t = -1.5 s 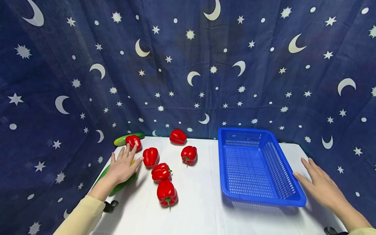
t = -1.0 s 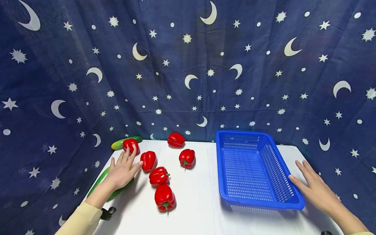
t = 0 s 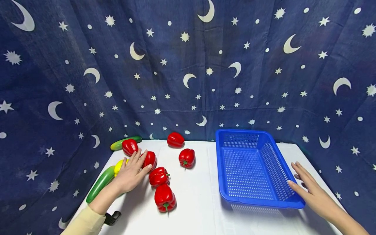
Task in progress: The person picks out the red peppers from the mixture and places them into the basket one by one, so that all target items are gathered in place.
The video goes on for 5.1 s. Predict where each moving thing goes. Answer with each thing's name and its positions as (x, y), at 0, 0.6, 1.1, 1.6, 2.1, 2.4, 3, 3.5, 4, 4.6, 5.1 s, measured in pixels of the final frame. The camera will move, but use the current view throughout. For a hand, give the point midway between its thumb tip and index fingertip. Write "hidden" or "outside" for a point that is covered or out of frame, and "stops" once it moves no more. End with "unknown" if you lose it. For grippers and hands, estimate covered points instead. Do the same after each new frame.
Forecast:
red bell pepper: (165, 198) (165, 198) (165, 198) (165, 198) (165, 198) (165, 198) (165, 198) (166, 198) (167, 199) (170, 202) (173, 202)
left hand: (149, 160) (155, 164) (159, 171) (160, 177) (159, 182) (160, 187) (162, 194) (164, 199) (166, 201) (170, 202) (174, 202)
right hand: (294, 173) (294, 178) (294, 186) (296, 193) (298, 197) (299, 198) stops

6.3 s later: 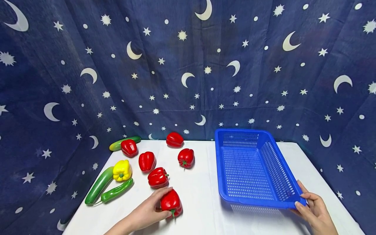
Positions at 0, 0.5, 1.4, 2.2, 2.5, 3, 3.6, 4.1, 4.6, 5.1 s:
red bell pepper: (171, 203) (171, 203) (186, 168) (208, 145) (216, 142) (234, 137) (254, 142) (261, 146) (259, 150) (259, 154)
left hand: (174, 203) (173, 202) (186, 165) (209, 142) (216, 138) (235, 134) (255, 139) (262, 143) (259, 148) (259, 153)

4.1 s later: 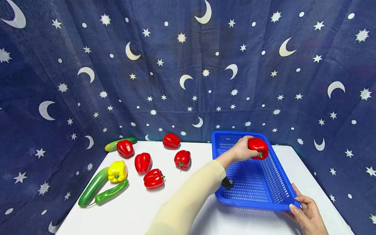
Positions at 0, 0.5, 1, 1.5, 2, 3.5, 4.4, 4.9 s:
red bell pepper: (257, 149) (255, 152) (255, 157) (252, 158) stops
left hand: (258, 146) (255, 151) (256, 155) (252, 156) (251, 156) (250, 148) (253, 138) (234, 139)

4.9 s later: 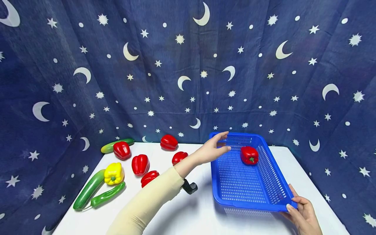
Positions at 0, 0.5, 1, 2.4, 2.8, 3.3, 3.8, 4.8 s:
left hand: (232, 140) (218, 140) (197, 141) (180, 158) (179, 158) (180, 159) (182, 161) (183, 162)

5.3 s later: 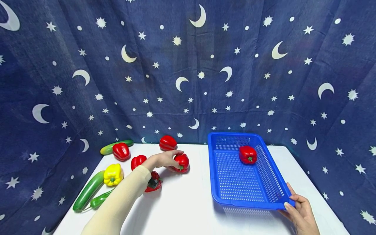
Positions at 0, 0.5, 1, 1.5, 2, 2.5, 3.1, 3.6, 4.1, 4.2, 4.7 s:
red bell pepper: (181, 163) (181, 163) (185, 154) (191, 152) (198, 147) (210, 144) (220, 143) (231, 140) (241, 141) (241, 141) (239, 145)
left hand: (183, 162) (184, 162) (186, 153) (192, 150) (200, 145) (211, 142) (223, 141) (234, 139) (242, 139) (243, 140) (241, 144)

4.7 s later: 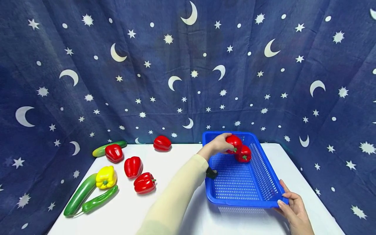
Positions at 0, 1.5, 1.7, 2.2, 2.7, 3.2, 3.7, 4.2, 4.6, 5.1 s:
red bell pepper: (233, 144) (226, 154) stops
left hand: (235, 143) (228, 152) (228, 150) (229, 151) (229, 148) (230, 142) (231, 137) (231, 134) (224, 137) (212, 142)

